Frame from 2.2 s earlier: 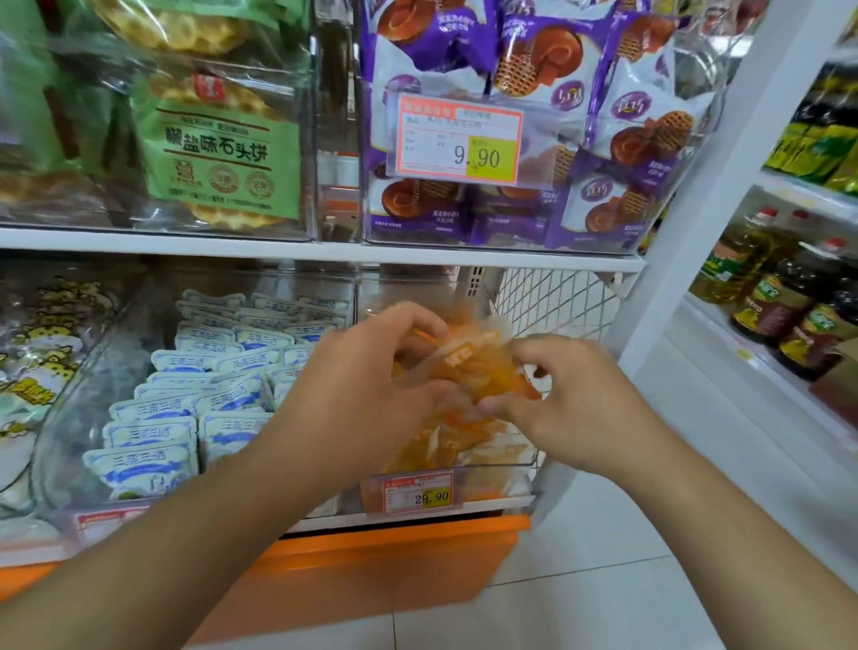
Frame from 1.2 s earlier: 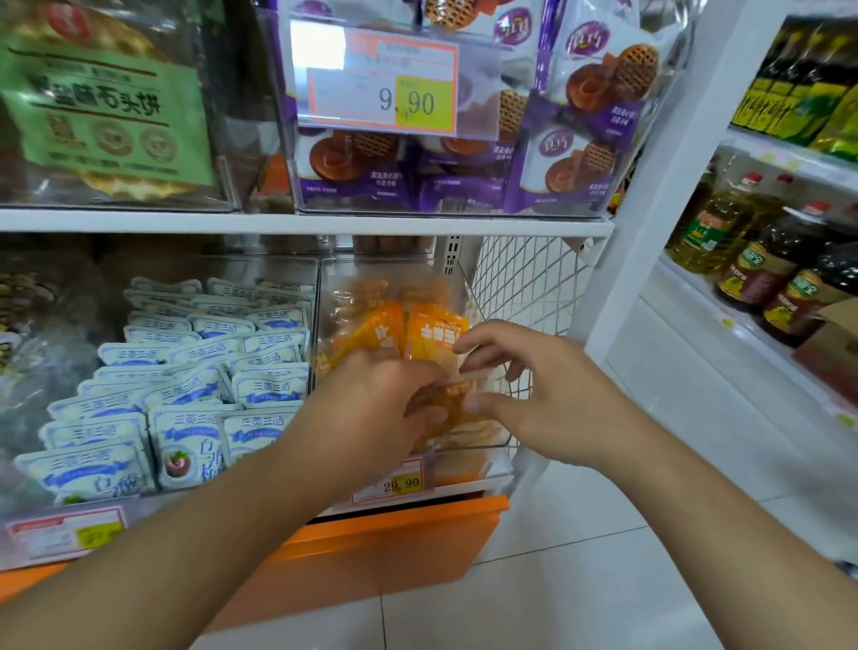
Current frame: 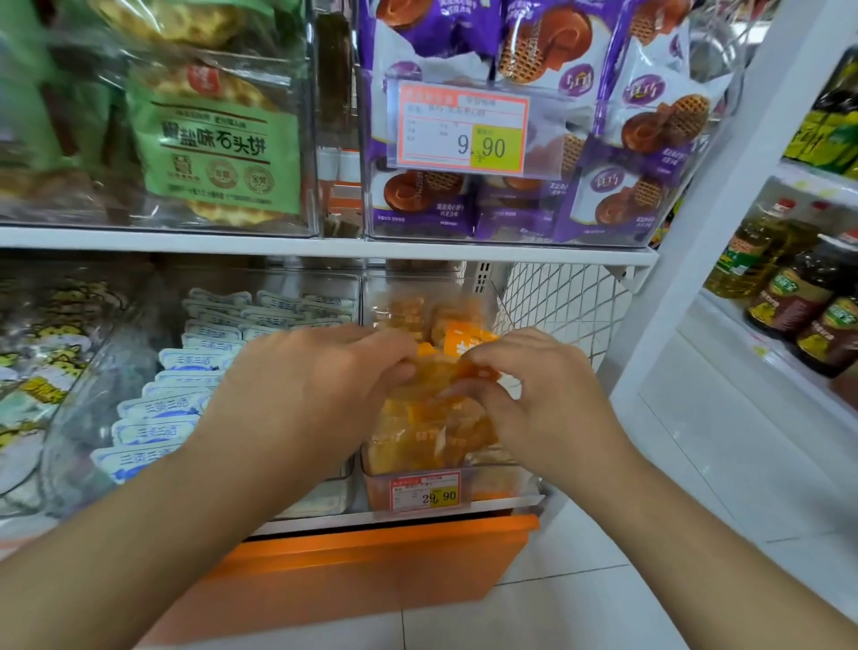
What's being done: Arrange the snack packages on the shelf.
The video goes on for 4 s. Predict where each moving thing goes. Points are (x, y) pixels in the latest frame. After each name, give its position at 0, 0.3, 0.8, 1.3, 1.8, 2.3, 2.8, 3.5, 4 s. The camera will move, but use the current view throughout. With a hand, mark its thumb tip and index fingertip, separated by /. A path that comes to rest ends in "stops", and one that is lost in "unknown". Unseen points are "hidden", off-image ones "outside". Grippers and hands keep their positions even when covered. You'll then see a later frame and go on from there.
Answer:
orange dried mango packet: (468, 343) (468, 343) (457, 347) (481, 345) (513, 368) (524, 370) (548, 358) (494, 422) (491, 425)
orange dried mango packet: (424, 354) (424, 354) (424, 354) (410, 356) (396, 340) (334, 374) (383, 357) (409, 389) (409, 417)
left hand: (407, 361)/(406, 365) (405, 364)/(406, 376) (424, 410)/(448, 395) (400, 342)/(412, 332) (376, 326)/(362, 329) (328, 385)/(326, 370) (380, 365)/(377, 340) (402, 414)/(389, 395) (387, 423)/(416, 406)
right hand: (463, 379)/(455, 383) (476, 391)/(446, 372) (472, 358)/(441, 319) (500, 339)/(498, 340) (525, 365)/(512, 353) (553, 363)/(552, 356) (574, 349)/(569, 328) (523, 422)/(522, 411) (528, 422)/(506, 419)

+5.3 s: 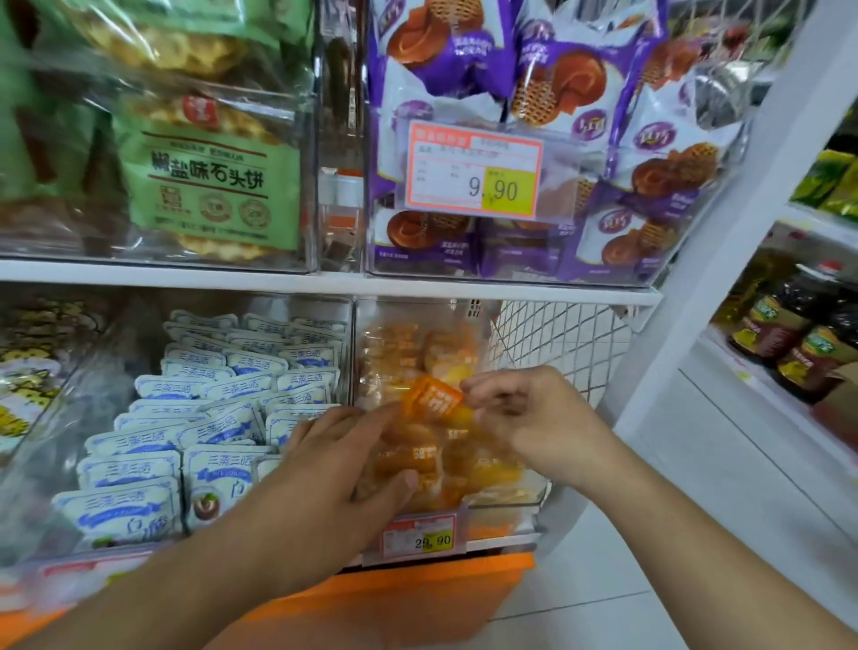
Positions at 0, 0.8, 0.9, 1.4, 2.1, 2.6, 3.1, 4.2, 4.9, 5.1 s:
orange dried mango packet: (445, 405) (537, 450) (527, 471) (475, 488) hidden hidden hidden hidden hidden hidden
orange dried mango packet: hidden hidden hidden hidden hidden (413, 408) (442, 370) (489, 380) (503, 423) (483, 445)
left hand: (418, 468)/(408, 382) (409, 469)/(405, 399) (409, 466)/(408, 395) (407, 474)/(410, 401) (409, 449)/(411, 374) (422, 495)/(421, 432) (412, 484)/(415, 421) (420, 475)/(418, 411) (415, 484)/(412, 410) (410, 488)/(407, 413)
right hand: (475, 415)/(459, 409) (575, 408)/(532, 384) (564, 433)/(514, 411) (492, 477)/(500, 463) (439, 436)/(415, 436) (435, 392)/(414, 381) (449, 346)/(439, 342) (506, 390)/(507, 377) (547, 396)/(517, 387) (515, 424)/(488, 418)

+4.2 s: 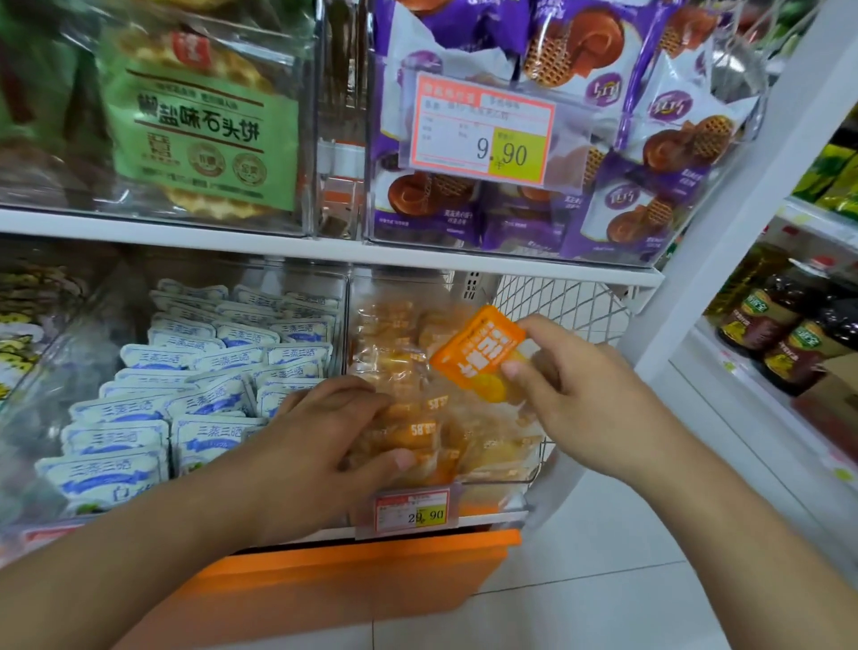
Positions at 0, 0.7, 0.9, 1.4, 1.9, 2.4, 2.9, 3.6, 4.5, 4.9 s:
orange dried mango packet: (485, 357) (497, 400) (476, 422) (467, 420) hidden hidden hidden hidden hidden hidden
orange dried mango packet: hidden hidden hidden (378, 385) (382, 389) (378, 390) (388, 385) (365, 376) (345, 376) (358, 399)
orange dried mango packet: hidden hidden hidden hidden hidden hidden (418, 394) (420, 400) (446, 396) (463, 400)
left hand: (413, 449)/(412, 386) (408, 457)/(406, 385) (403, 461)/(401, 388) (398, 468)/(409, 409) (397, 472)/(404, 422) (393, 484)/(399, 433) (389, 482)/(396, 432) (397, 397)/(392, 358) (316, 316)/(382, 334) (368, 432)/(338, 339)
right hand: (502, 367)/(503, 354) (542, 375)/(513, 365) (509, 403)/(482, 396) (500, 395)/(478, 410) (417, 383)/(398, 369) (410, 420)/(401, 408) (424, 373)/(421, 367) (422, 374)/(435, 359) (477, 414)/(470, 380) (488, 430)/(467, 371)

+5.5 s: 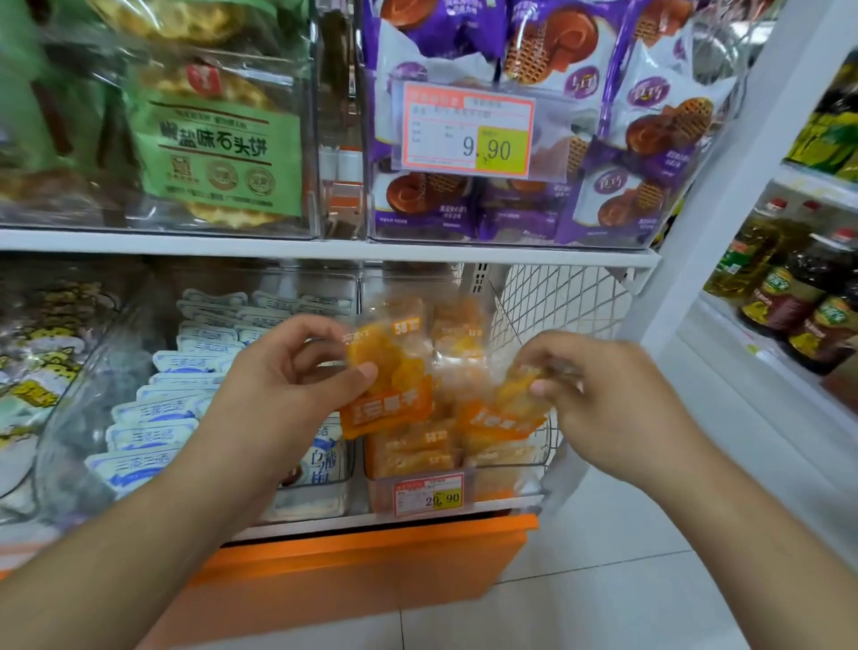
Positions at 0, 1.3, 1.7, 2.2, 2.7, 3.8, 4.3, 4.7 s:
orange dried mango packet: (386, 375) (420, 390) hidden hidden hidden hidden hidden hidden
left hand: (367, 372)/(355, 349) (419, 451)/(418, 405) (406, 393)/(401, 338) (427, 442)/(410, 420) (413, 401)/(407, 365) (404, 398)/(404, 352) (394, 409)/(406, 377) (397, 446)/(398, 448)
right hand: (539, 384)/(516, 369) (467, 371)/(454, 357) (427, 394)/(415, 400) (409, 365)/(405, 332) (422, 378)/(415, 391) (408, 340)/(395, 320) (425, 354)/(397, 327) (435, 428)/(431, 402)

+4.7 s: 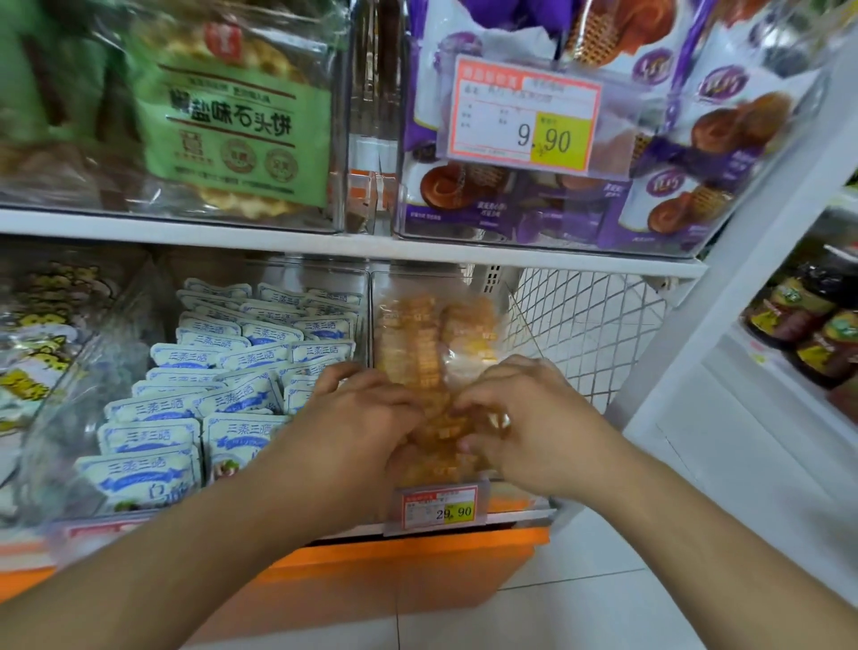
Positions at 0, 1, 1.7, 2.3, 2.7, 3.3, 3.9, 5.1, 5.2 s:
left hand: (411, 457)/(411, 458) (407, 439)/(419, 441) (408, 422)/(404, 425) (412, 460)/(403, 467) (469, 359)/(480, 352) (483, 357)/(494, 372) (500, 364)/(503, 364) (490, 355)/(488, 369) (493, 352)/(485, 355)
right hand: (451, 439)/(447, 409) (464, 413)/(449, 399) (433, 411)/(427, 410) (513, 427)/(494, 414) (518, 435)/(502, 411) (524, 421)/(521, 409) (518, 449)/(510, 388) (507, 459)/(497, 380) (505, 459)/(495, 380)

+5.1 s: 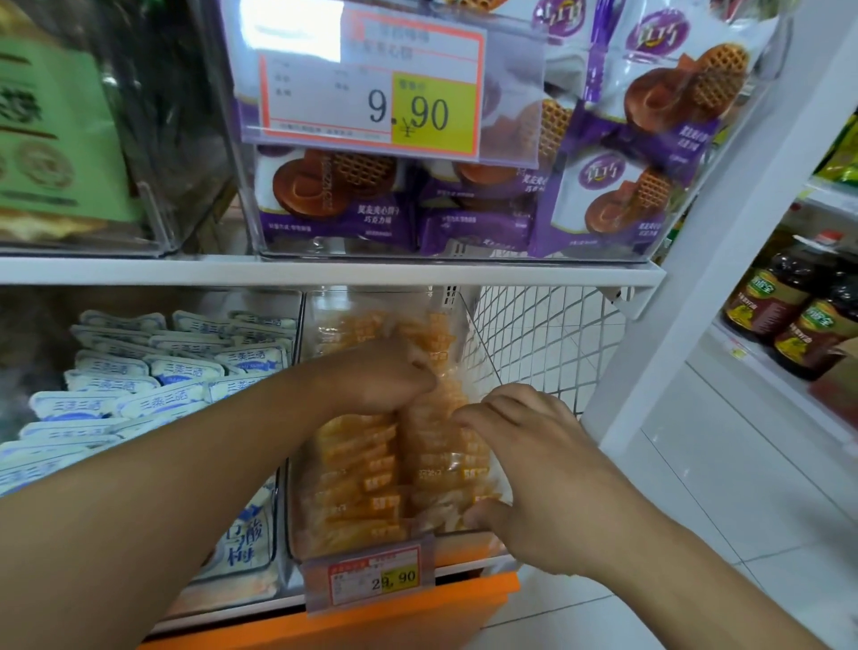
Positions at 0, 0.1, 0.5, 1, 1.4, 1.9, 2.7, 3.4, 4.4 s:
left hand: (440, 381)/(438, 396) (442, 377)/(435, 379) (444, 392)/(440, 404) (416, 397)/(425, 377) (414, 495)/(410, 448) (360, 507)/(362, 452) (366, 378)/(370, 335) (375, 360)/(367, 316) (341, 530)/(373, 479)
right hand: (456, 508)/(443, 413) (454, 508)/(442, 411) (468, 520)/(465, 452) (456, 511)/(438, 411) (441, 498)/(450, 458) (425, 487)/(422, 421) (420, 372)/(423, 316) (402, 356)/(413, 307) (439, 493)/(422, 461)

